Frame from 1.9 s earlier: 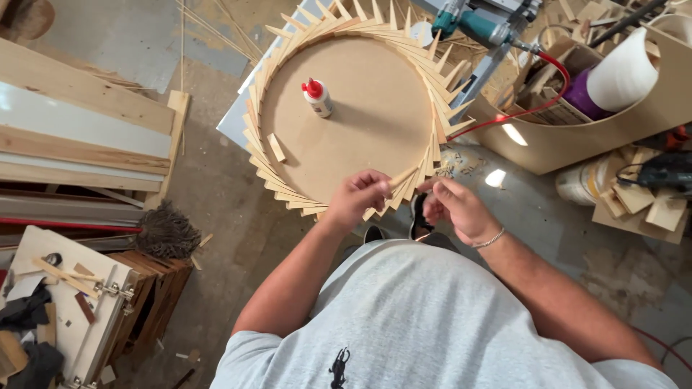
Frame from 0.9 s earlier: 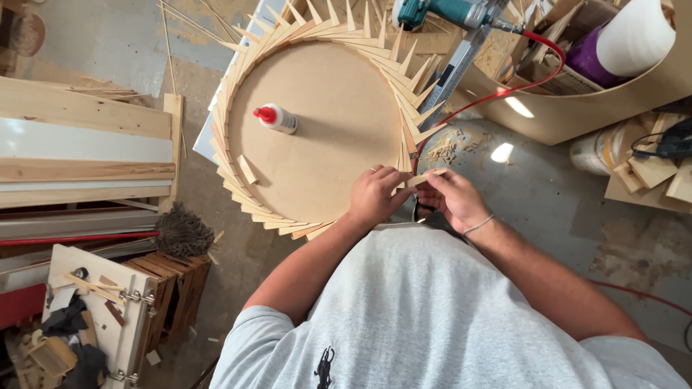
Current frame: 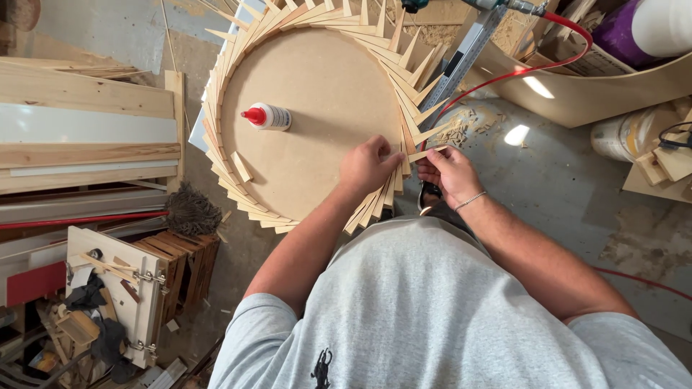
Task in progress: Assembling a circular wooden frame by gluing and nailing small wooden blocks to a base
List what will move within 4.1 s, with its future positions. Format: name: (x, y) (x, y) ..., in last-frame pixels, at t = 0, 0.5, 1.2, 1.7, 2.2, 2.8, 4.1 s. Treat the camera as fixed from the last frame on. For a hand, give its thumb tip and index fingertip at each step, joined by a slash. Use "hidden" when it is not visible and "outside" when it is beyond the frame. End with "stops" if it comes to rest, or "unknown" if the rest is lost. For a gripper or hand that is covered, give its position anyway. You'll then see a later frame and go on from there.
teal pneumatic nail gun: (432, 2) (432, 2) (432, 2) (432, 2) outside outside (432, 219)
left hand: (403, 155)/(388, 154) (411, 155)/(386, 156) (409, 157)/(387, 158) (412, 159)/(388, 157) (413, 157)/(395, 158) (414, 160)/(393, 163) (411, 162)/(396, 168)
right hand: (430, 150)/(430, 153) (426, 151)/(424, 158) (426, 151)/(418, 152) (496, 53)/(494, 86) (441, 4)/outside (494, 16)/outside (421, 210)/(429, 203)

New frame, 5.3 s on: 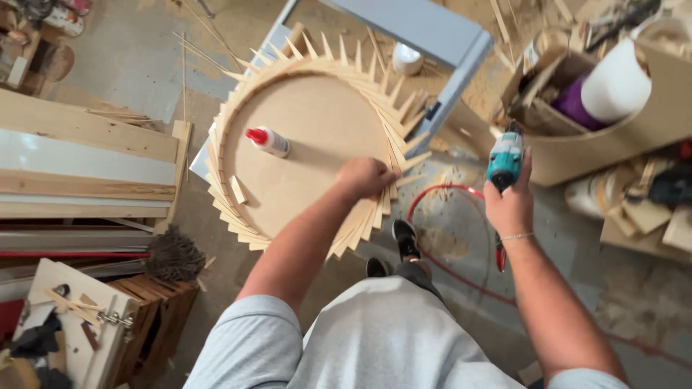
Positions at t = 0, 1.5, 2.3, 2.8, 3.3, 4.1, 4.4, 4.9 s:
round wooden frame with spiked rim: (308, 157) (308, 157) (308, 157) (308, 157) (308, 163) (303, 173) stops
teal pneumatic nail gun: (506, 160) (430, 39) stops
small rectangular wooden block: (238, 190) (238, 190) (191, 180) hidden hidden hidden hidden hidden
white glue bottle with red cap: (269, 142) (269, 142) (269, 142) (269, 142) (269, 142) (273, 163) (175, 143) (181, 152)
left hand: (397, 175)/(385, 183) (281, 184)/(268, 191) (197, 190)/(199, 192) (205, 158)/(211, 164) (227, 180)/(229, 189) (283, 176)/(267, 157) (195, 143)/(188, 149) (201, 159)/(181, 157)
right hand: (490, 185)/(529, 152) (453, 84)/(470, 56) (412, 205)/(410, 207) (418, 232)/(414, 234) (390, 210)/(389, 215) (416, 208)/(418, 211) (447, 227)/(439, 231) (420, 214)/(424, 217)

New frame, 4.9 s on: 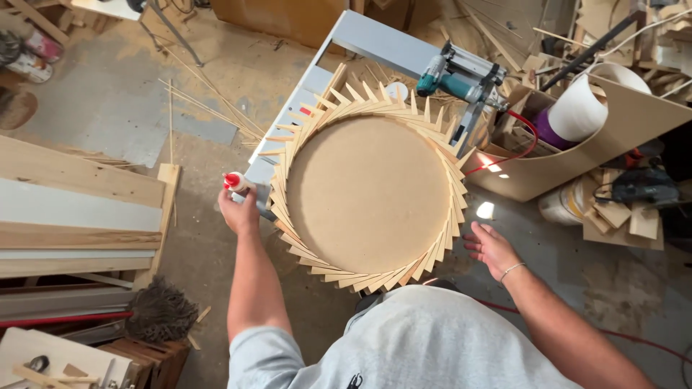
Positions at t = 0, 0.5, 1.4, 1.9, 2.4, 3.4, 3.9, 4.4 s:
round wooden frame with spiked rim: (370, 192) (370, 198) (393, 84) (423, 41) (532, 4) (394, 154) (387, 184) (448, 158)
left hand: (257, 191)/(233, 191) (286, 218)/(282, 231) (286, 150)/(287, 160) (367, 162)/(369, 155) (432, 185)/(429, 166) (335, 159)/(365, 132) (328, 166)/(383, 115) (331, 203)/(345, 159)
right hand: (475, 223)/(472, 227) (444, 194)/(457, 199) (493, 89)/(512, 91) outside outside (475, 302)/(461, 275) (490, 255)/(537, 215) (517, 92)/(565, 30)

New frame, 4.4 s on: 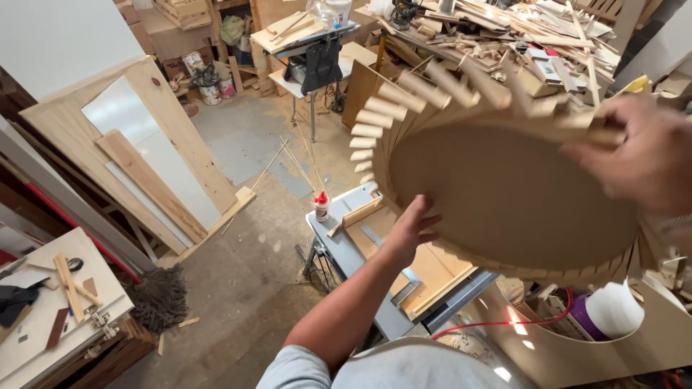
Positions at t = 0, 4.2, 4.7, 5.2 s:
round wooden frame with spiked rim: (510, 192) (515, 267) (509, 258) (505, 254)
left hand: (421, 198)/(430, 194) (423, 220)/(424, 201) (330, 194)/(352, 195) (369, 244)/(395, 255)

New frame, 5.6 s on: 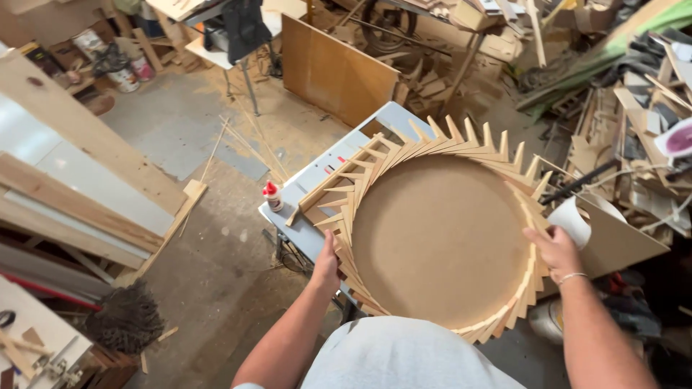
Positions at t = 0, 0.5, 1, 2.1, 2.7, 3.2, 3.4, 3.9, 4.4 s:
round wooden frame with spiked rim: (441, 238) (445, 237) (462, 219) (478, 212) (493, 243) (482, 230) (478, 237) (464, 226) (440, 212)
left hand: (330, 229)/(351, 241) (333, 254)/(350, 272) (365, 248)/(368, 259) (366, 247)/(360, 249) (372, 268)/(378, 261) (373, 251)/(367, 253) (381, 245)/(376, 245) (370, 267)/(366, 278) (359, 242)/(358, 250)
right hand: (526, 229)/(536, 232) (523, 236)/(539, 244) (549, 225)/(565, 236) (575, 240)/(585, 243) (620, 282)/(617, 278) (594, 273)/(585, 268) (573, 284)/(565, 277) (556, 227)/(586, 230) (514, 202)/(530, 210)

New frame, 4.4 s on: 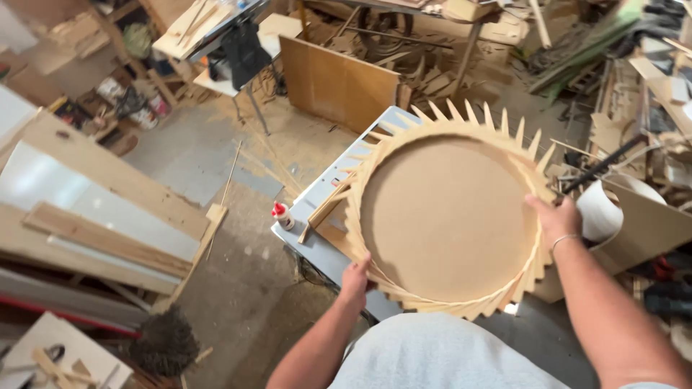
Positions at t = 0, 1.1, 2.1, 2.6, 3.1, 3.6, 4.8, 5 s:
round wooden frame with spiked rim: (449, 216) (412, 208) (408, 199) stops
left hand: (371, 255)/(371, 262) (340, 220)/(333, 234) (402, 263)/(383, 238) (399, 263)/(386, 235) stops
right hand: (525, 198)/(544, 204) (482, 209)/(487, 223) (437, 177)/(458, 156) (383, 161)/(395, 136) (362, 174)/(362, 147) (432, 176)/(442, 151) (475, 196)/(479, 198) (479, 192)/(482, 196)

